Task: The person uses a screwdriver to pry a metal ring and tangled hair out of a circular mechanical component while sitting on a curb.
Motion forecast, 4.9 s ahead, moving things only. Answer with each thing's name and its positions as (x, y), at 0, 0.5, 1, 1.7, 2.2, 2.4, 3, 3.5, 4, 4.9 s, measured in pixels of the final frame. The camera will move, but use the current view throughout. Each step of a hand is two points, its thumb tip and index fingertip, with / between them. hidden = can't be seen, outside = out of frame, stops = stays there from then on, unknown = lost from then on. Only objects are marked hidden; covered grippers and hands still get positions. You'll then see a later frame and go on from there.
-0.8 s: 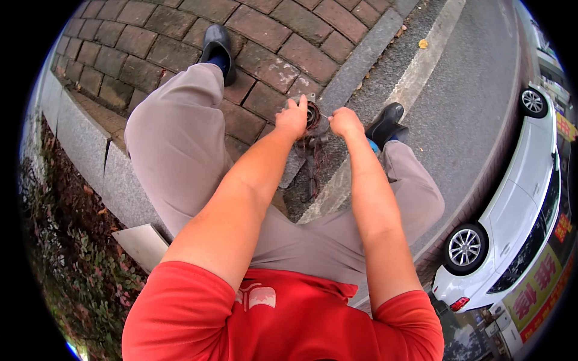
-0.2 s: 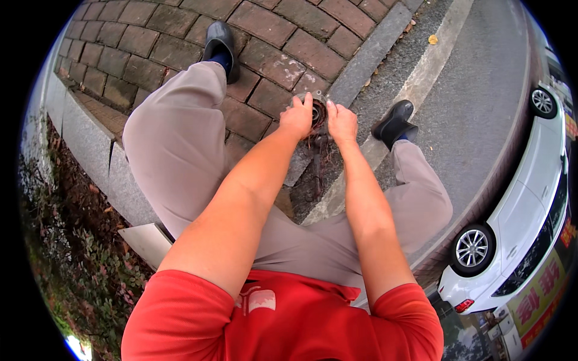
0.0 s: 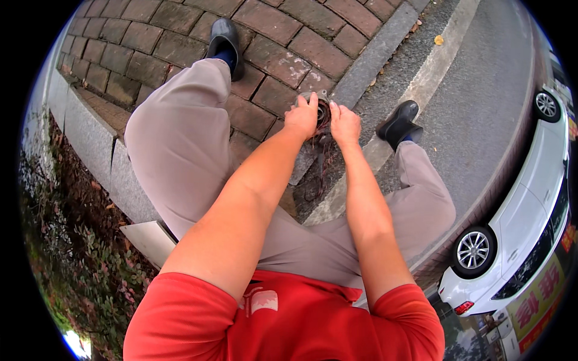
blue-handled screwdriver: (351, 128) (368, 141) (343, 168) (329, 185) (354, 189) (364, 191) (398, 246) (317, 139) (325, 143) (409, 179)
tangled bundle of thin copper wire: (322, 150) (322, 150) (322, 150) (319, 147) (338, 175) (330, 200) (364, 161) (344, 122) (351, 129) (367, 89)
left hand: (313, 127)/(311, 93) (316, 129)/(313, 91) (314, 131)/(313, 88) (309, 120)/(316, 128) (348, 174)/(351, 168) (350, 153)/(359, 150) (348, 44)/(361, 43) (358, 47)/(382, 46) (367, 45)/(382, 42) (341, 100)/(329, 96)
right hand: (331, 103)/(335, 113) (351, 118)/(356, 130) (339, 149)/(336, 162) (319, 166)/(321, 173) (356, 159)/(346, 167) (370, 160)/(357, 165) (403, 224)/(389, 214) (314, 116)/(313, 117) (326, 115)/(323, 120) (429, 151)/(416, 136)

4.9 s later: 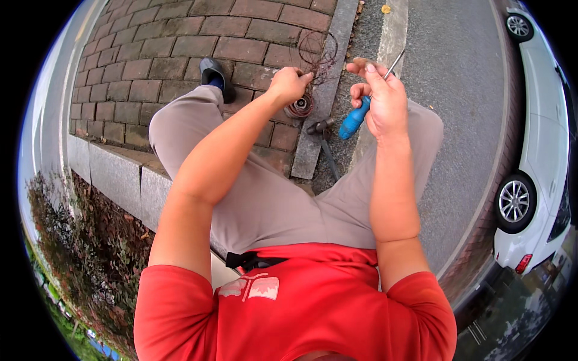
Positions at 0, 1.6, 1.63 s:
blue-handled screwdriver: (370, 96) (326, 101) (330, 100)
tangled bundle of thin copper wire: (317, 56) (290, 94) (295, 91)
left hand: (309, 76)/(300, 79) (323, 71)/(317, 80) (318, 80)/(306, 86)
right hand: (369, 65)/(356, 62) (316, 76)/(317, 84) (322, 76)/(322, 84)

